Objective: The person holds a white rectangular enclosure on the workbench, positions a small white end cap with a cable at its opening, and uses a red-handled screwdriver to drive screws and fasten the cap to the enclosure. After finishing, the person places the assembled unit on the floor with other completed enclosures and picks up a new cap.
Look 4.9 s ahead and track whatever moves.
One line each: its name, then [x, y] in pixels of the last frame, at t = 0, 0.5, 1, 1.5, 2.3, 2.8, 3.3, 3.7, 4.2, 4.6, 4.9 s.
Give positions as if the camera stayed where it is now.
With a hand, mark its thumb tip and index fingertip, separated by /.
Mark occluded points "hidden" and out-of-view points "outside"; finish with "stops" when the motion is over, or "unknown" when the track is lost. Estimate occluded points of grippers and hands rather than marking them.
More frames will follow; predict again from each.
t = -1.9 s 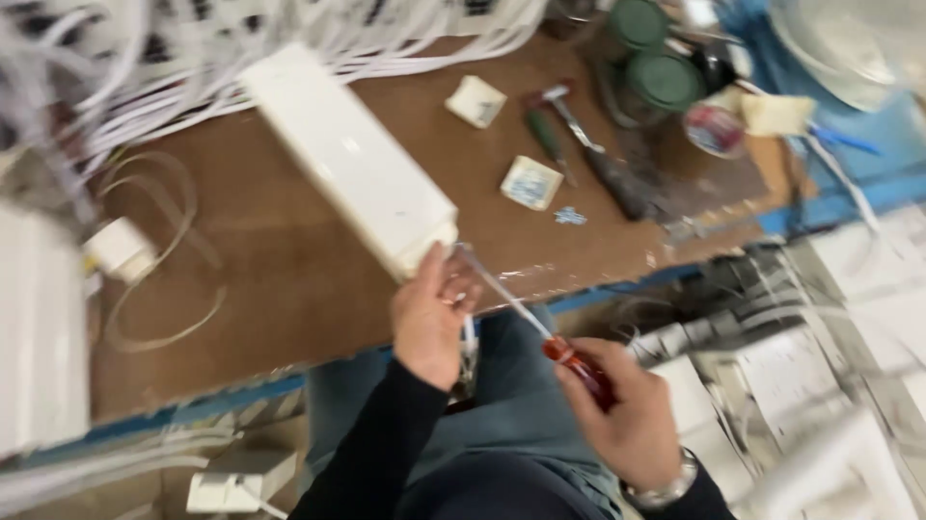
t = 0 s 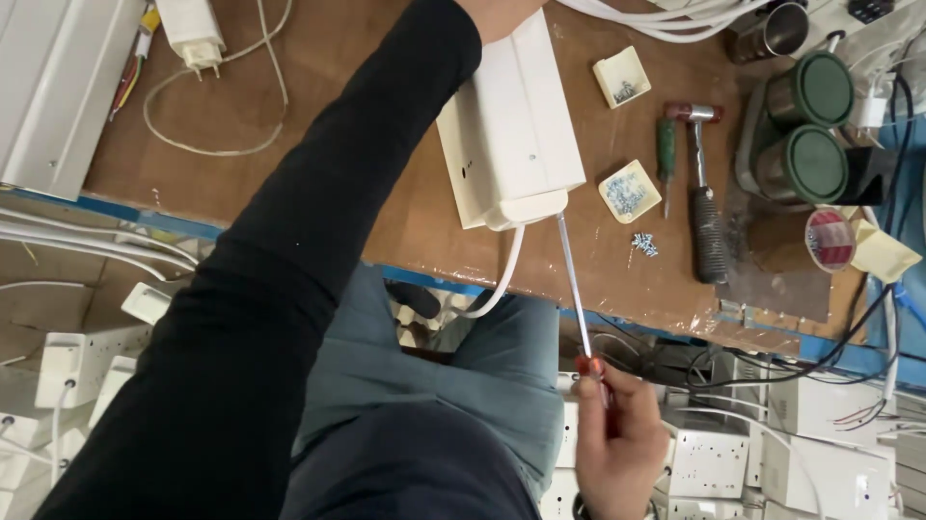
white rectangular enclosure with cable: hidden [499, 109] [533, 124] [536, 124] [549, 89] [543, 96] [547, 90] [548, 96] stops
red-handled screwdriver: [584, 339] [595, 346] [605, 352] [615, 358] [632, 356] [623, 361] [619, 368] [617, 363] [622, 361] [616, 371] [620, 363]

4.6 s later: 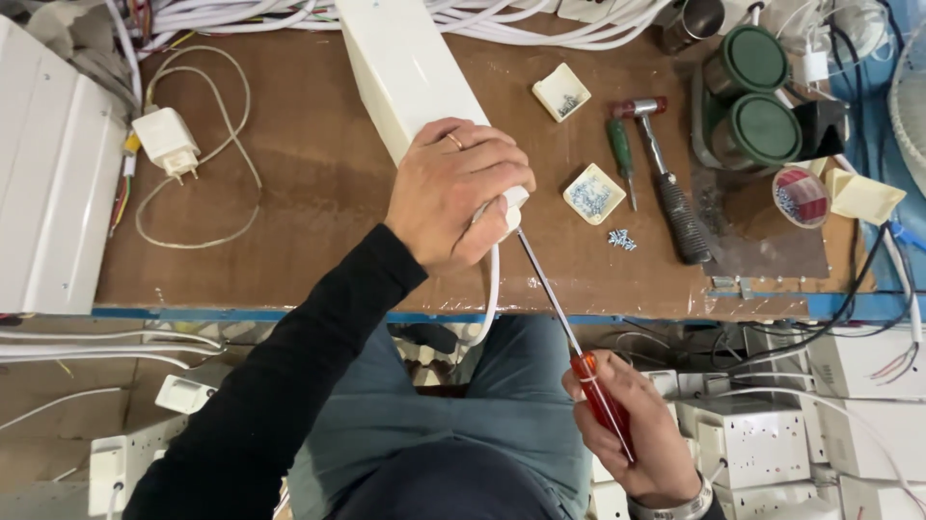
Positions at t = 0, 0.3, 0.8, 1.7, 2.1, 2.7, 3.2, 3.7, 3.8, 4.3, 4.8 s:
right hand: [611, 366]/[585, 375] [584, 372]/[602, 345] [588, 378]/[593, 359] [590, 366]/[598, 354] [581, 376]/[582, 361] [590, 372]/[578, 364] [604, 362]/[584, 362] [586, 372]/[599, 349] [597, 367]/[586, 353] [579, 372]/[594, 351] [577, 373]/[586, 356]

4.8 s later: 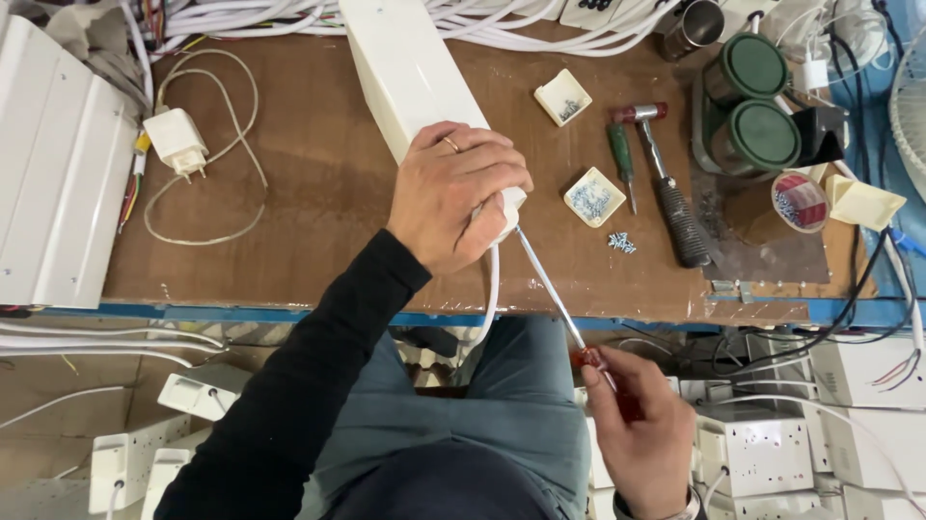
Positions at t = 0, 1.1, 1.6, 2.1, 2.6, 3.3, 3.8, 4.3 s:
red-handled screwdriver: [577, 339] [575, 344] [575, 347] [576, 343] [580, 345] [580, 343] [578, 337] [528, 367]
left hand: [500, 206]/[516, 186] [501, 208]/[517, 187] [500, 211]/[519, 189] [499, 211]/[516, 190] [498, 211]/[518, 188] [496, 216]/[515, 191] [422, 286]/[441, 281] [461, 274]/[485, 270]
right hand: [580, 375]/[589, 359] [600, 366]/[579, 367] [608, 362]/[594, 361] [580, 377]/[604, 346] [586, 379]/[583, 357] [585, 366]/[587, 351] [596, 394]/[600, 361] [541, 415]/[541, 385]

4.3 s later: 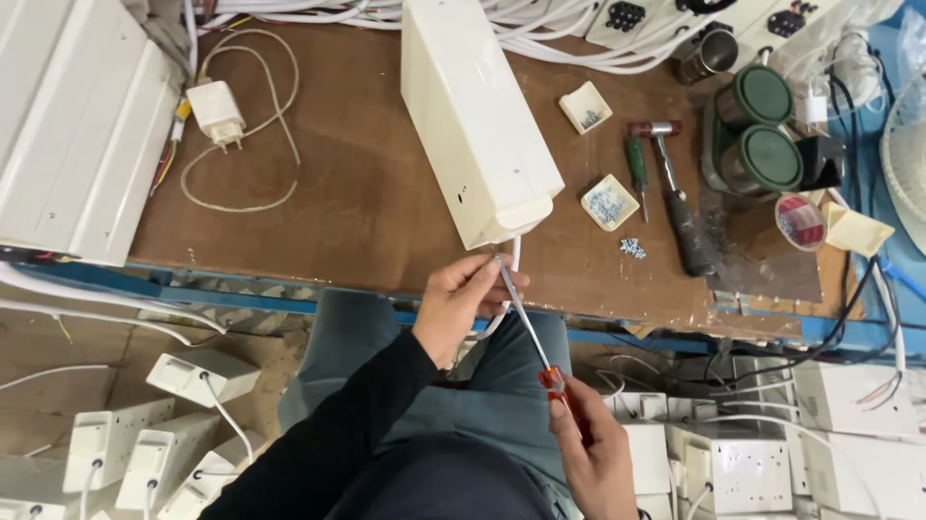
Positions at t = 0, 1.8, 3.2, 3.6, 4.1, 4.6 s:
white rectangular enclosure with cable: [476, 118] [478, 134] [491, 142] [483, 132] [492, 121] [483, 124]
red-handled screwdriver: [546, 361] [536, 346] [549, 351] [564, 375] [575, 241] [563, 226]
left hand: [491, 265]/[513, 264] [481, 9]/[448, 5] [492, 22]/[463, 33] [480, 30]/outside [524, 91]/[504, 44] [517, 91]/[501, 49]
right hand: [556, 408]/[557, 380] [536, 384]/[562, 356] [569, 378]/[541, 373] [578, 406]/[561, 396] [572, 250]/[574, 244] [536, 213]/[516, 234]

